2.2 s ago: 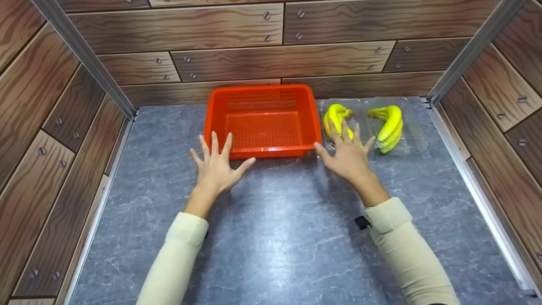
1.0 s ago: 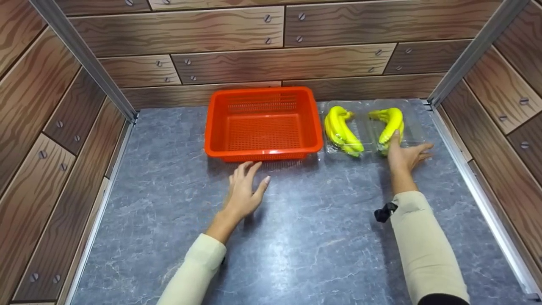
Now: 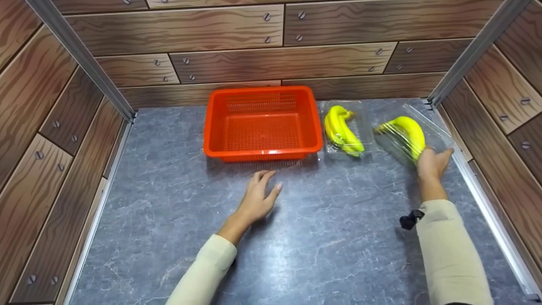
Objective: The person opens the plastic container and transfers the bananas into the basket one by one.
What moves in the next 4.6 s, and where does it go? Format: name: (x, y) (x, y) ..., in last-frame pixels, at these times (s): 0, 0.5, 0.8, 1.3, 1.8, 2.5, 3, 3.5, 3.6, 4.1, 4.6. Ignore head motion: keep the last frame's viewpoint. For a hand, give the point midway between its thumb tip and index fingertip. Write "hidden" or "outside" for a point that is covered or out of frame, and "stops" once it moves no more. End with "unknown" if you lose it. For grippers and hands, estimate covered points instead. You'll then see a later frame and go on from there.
clear plastic clamshell container: (412, 138) (418, 148) (418, 154) (417, 161) (418, 167) (414, 178) (408, 182) (401, 185) (401, 186) (389, 191) (353, 194)
yellow banana bunch: (411, 131) (417, 144) (418, 150) (419, 160) (418, 164) (416, 174) (409, 179) (403, 181) (402, 182) (389, 188) (355, 190)
left hand: (287, 181) (330, 183) (359, 180) (389, 173) (395, 179) (397, 198) (388, 203) (377, 203) (378, 202) (365, 206) (333, 205)
right hand: (448, 152) (459, 156) (461, 158) (460, 163) (458, 169) (454, 176) (444, 180) (437, 183) (437, 184) (422, 186) (389, 189)

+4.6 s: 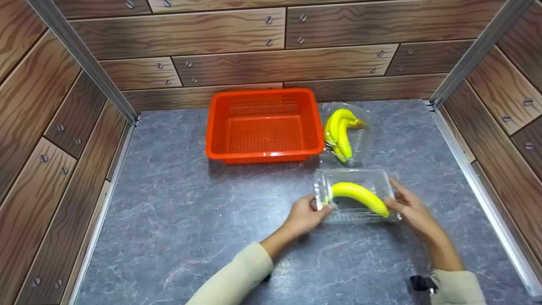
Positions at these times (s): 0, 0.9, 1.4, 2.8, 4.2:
clear plastic clamshell container: (356, 196) (303, 196) stops
yellow banana bunch: (358, 192) (306, 194) (305, 193) (308, 194) (310, 194)
left hand: (336, 206) (282, 214) (281, 214) (316, 197) (321, 198)
right hand: (392, 190) (338, 190) (337, 190) (339, 192) (341, 201)

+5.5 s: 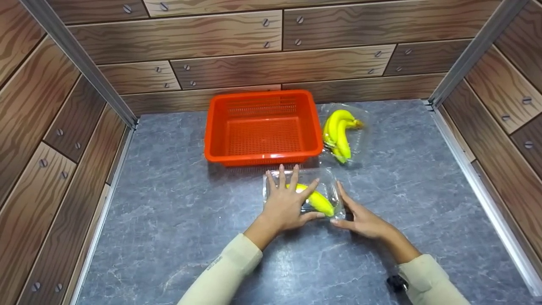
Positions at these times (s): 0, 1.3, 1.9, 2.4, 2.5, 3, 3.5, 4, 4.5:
left hand: (328, 200) (329, 199) (330, 196) (329, 197) (330, 196) (328, 195) (317, 198) stops

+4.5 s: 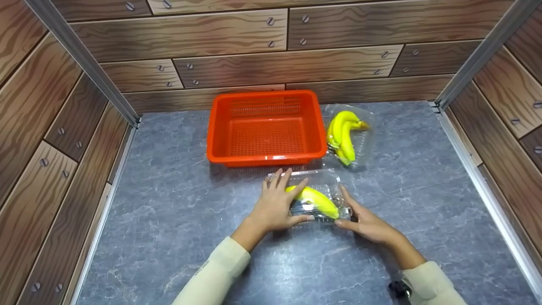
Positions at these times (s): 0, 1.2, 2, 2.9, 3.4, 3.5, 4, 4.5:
left hand: (318, 201) (318, 197) (314, 203) (308, 180) (287, 147) (286, 145) (284, 138) (286, 142)
right hand: (344, 204) (345, 204) (345, 204) (347, 205) (349, 206) (350, 206) (354, 209) (355, 209)

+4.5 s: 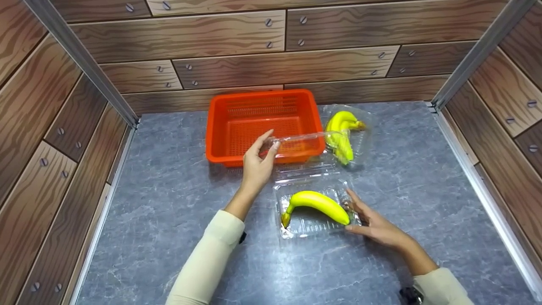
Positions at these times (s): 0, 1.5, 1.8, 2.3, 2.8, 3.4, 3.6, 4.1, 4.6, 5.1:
yellow banana bunch: (316, 200) (317, 200) (318, 201) (312, 192) (283, 176) (250, 142) (246, 130) (250, 112) (264, 119) (267, 125)
left hand: (285, 142) (319, 201) (319, 200) (309, 193) (283, 177) (251, 150) (248, 139) (253, 125) (266, 130) (266, 136)

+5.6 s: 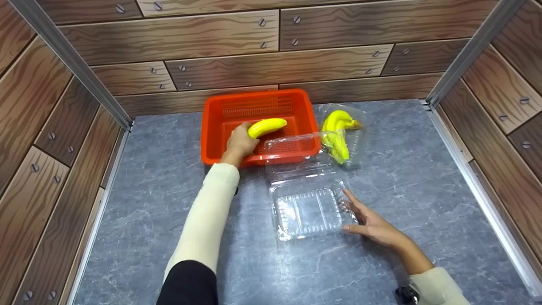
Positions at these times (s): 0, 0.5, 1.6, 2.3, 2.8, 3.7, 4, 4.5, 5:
clear plastic clamshell container: (310, 195) (309, 195) (295, 201) (237, 208) (199, 207) (174, 199) (173, 193) (176, 190) (179, 189)
left hand: (264, 137) (257, 147) (267, 196) (210, 204) (175, 202) (154, 193) (153, 189) stops
right hand: (350, 208) (350, 208) (337, 213) (282, 217) (245, 213) (218, 204) (216, 200) (216, 197) (216, 195)

